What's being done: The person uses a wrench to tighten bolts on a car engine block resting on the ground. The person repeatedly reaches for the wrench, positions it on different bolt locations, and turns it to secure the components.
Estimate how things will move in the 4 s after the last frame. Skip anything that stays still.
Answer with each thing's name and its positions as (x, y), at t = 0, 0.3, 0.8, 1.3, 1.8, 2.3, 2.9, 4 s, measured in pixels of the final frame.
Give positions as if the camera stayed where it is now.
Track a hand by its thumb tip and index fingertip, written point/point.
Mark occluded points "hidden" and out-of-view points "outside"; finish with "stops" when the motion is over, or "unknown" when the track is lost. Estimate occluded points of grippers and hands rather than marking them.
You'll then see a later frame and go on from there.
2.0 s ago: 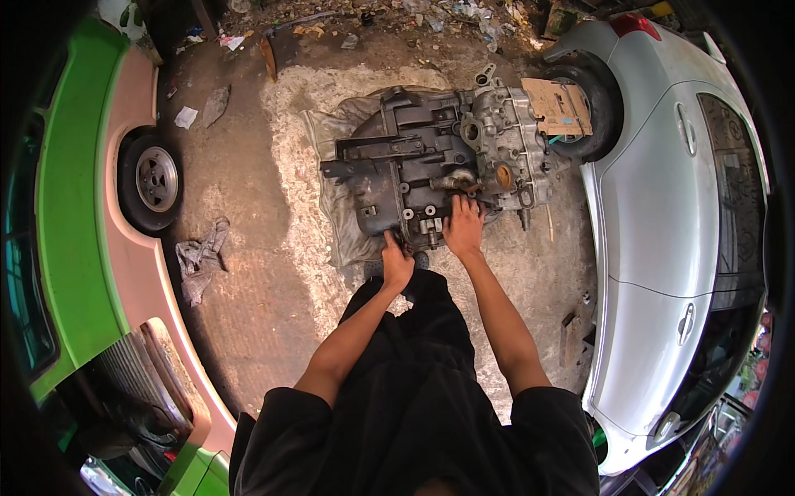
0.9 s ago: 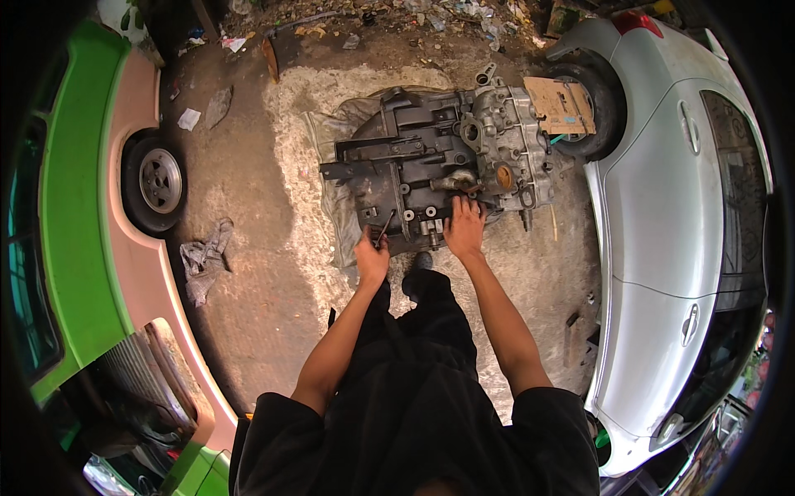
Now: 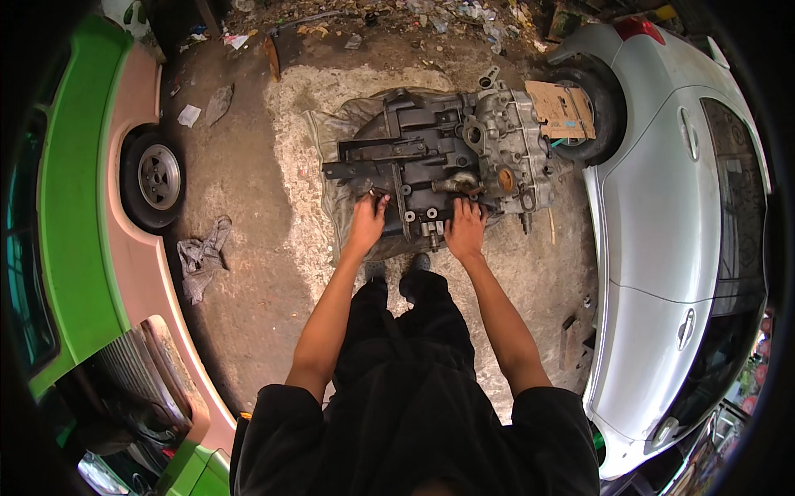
metal wrench: (376, 203) (380, 190) (383, 188) (384, 198) (399, 249) (395, 242) (384, 239) (376, 209)
left hand: (385, 197)/(384, 198) (389, 190)/(386, 199) (389, 183)/(388, 197) (392, 196)/(388, 200) (408, 252)/(411, 239) (403, 246)/(393, 231) (391, 243)/(375, 228) (387, 205)/(385, 206)

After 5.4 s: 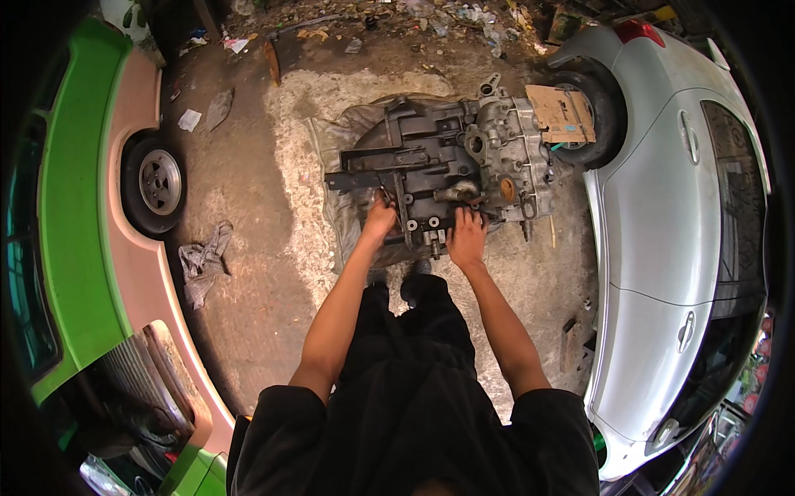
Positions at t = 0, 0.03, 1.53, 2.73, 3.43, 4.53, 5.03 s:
metal wrench: (384, 197) (385, 197) (391, 221) (398, 261) (401, 257) (381, 235) (381, 209)
left hand: (393, 202)/(388, 192) (394, 202)/(389, 192) (401, 224)/(378, 207) (401, 250)/(403, 252) (408, 256)/(409, 253) (385, 237)/(384, 231) (388, 220)/(383, 217)

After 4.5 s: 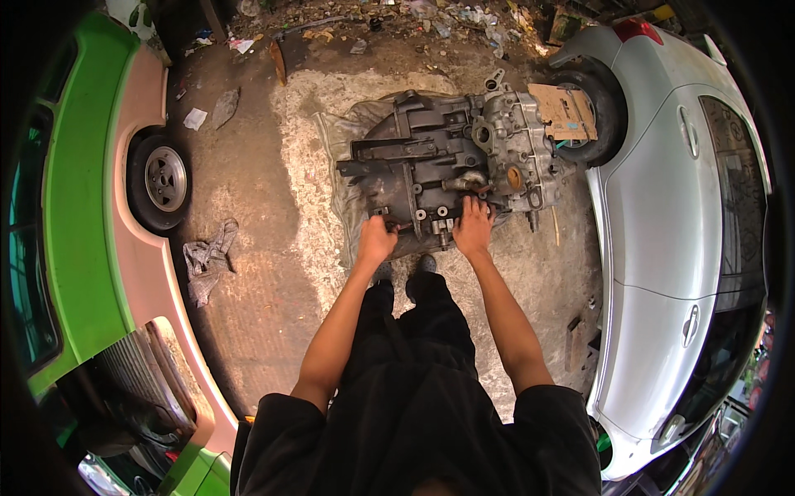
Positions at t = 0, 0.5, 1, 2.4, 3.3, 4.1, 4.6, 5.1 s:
metal wrench: (390, 226) (390, 201) (384, 194) (397, 229) (398, 236) (411, 236) (415, 242) (403, 235)
left hand: (394, 227)/(393, 223) (396, 211)/(392, 209) (397, 212)/(395, 212) (394, 240)/(396, 225) (403, 230)/(406, 225) (421, 237)/(408, 237) (416, 247)/(403, 233) (408, 231)/(396, 224)

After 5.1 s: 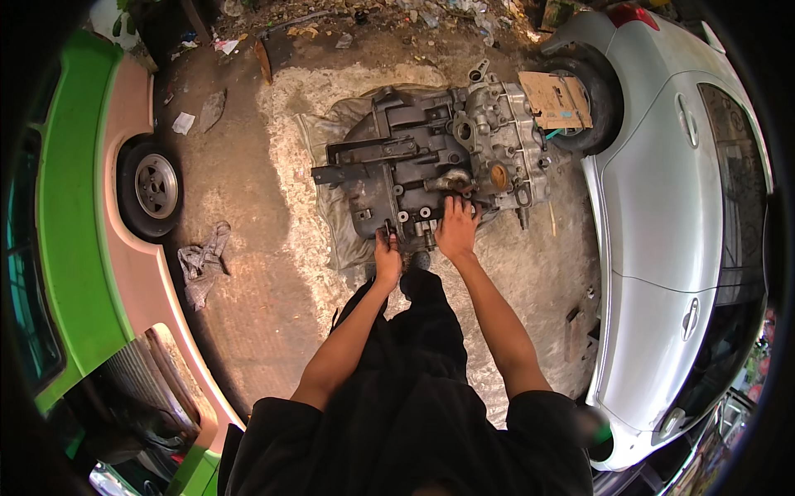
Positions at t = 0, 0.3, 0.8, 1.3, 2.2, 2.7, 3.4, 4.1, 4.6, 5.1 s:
left hand: (393, 232)/(382, 224) (389, 236)/(385, 224) (386, 228)/(386, 226) (389, 225)/(395, 224) (405, 235)/(394, 241) (404, 236)/(391, 239) (395, 238)/(371, 212) (387, 228)/(389, 223) (393, 231)/(392, 224) (390, 229)/(390, 230)

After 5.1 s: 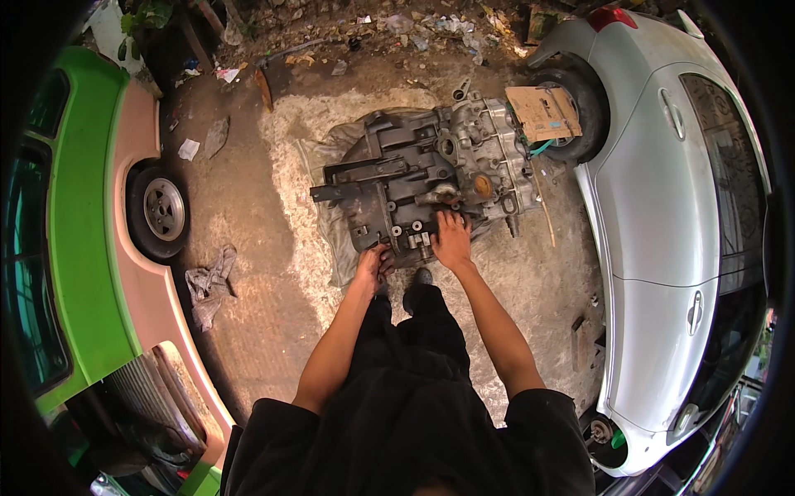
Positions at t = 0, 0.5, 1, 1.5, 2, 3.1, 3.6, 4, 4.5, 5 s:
metal wrench: (381, 252) (379, 247) (452, 240) (540, 213) (568, 157) (551, 118) (549, 115) (562, 103) (580, 131) (555, 225)
small dark bolt: hidden hidden hidden hidden hidden (538, 117) (544, 113) (567, 103) (572, 116) (549, 205)
left hand: (387, 244)/(387, 245) (388, 249)/(389, 242) (462, 236)/(464, 229) (549, 213)/(546, 214) (575, 156)/(573, 161) (552, 118)/(551, 119) (550, 115)/(549, 116) (567, 102)/(563, 101) (574, 116)/(573, 120) (553, 204)/(551, 209)
right hand: (435, 235)/(440, 212) (431, 236)/(435, 215) (505, 241)/(502, 227) (567, 236)/(563, 226) (591, 182)/(586, 174) (543, 124)/(539, 115) (544, 117)/(542, 110) (569, 104)/(567, 102) (576, 114)/(572, 112) (559, 201)/(553, 197)

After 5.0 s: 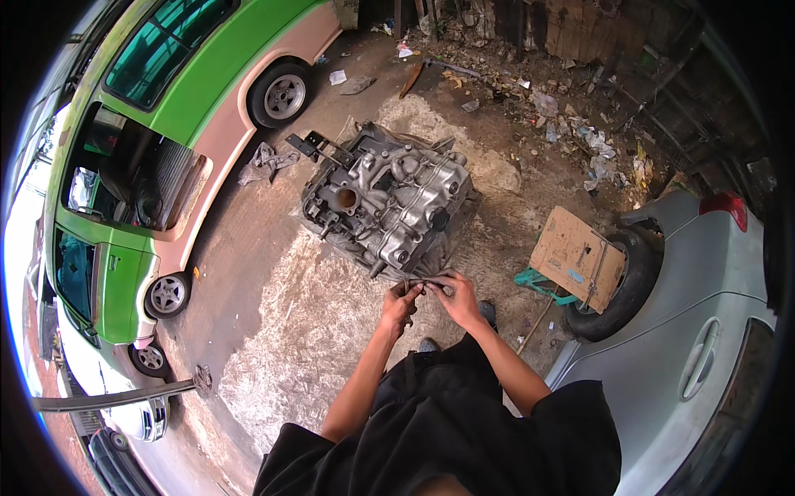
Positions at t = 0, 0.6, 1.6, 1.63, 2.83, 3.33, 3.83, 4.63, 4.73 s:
metal wrench: (406, 304) (313, 263) (318, 207) (318, 207) (324, 189) (324, 186) (329, 189) stops
small dark bolt: (417, 283) (322, 252) (324, 208) (323, 208) (332, 192) stops
left hand: (422, 285)/(421, 292) (324, 254)/(328, 255) (322, 208)/(324, 201) (322, 207)/(324, 202) (334, 193)/(335, 189) (333, 194)/(336, 190) stops
right hand: (430, 290)/(429, 282) (331, 252)/(330, 246) (329, 198)/(332, 192) (331, 198)/(334, 192) (340, 222)/(349, 214) (340, 221)/(351, 212) stops

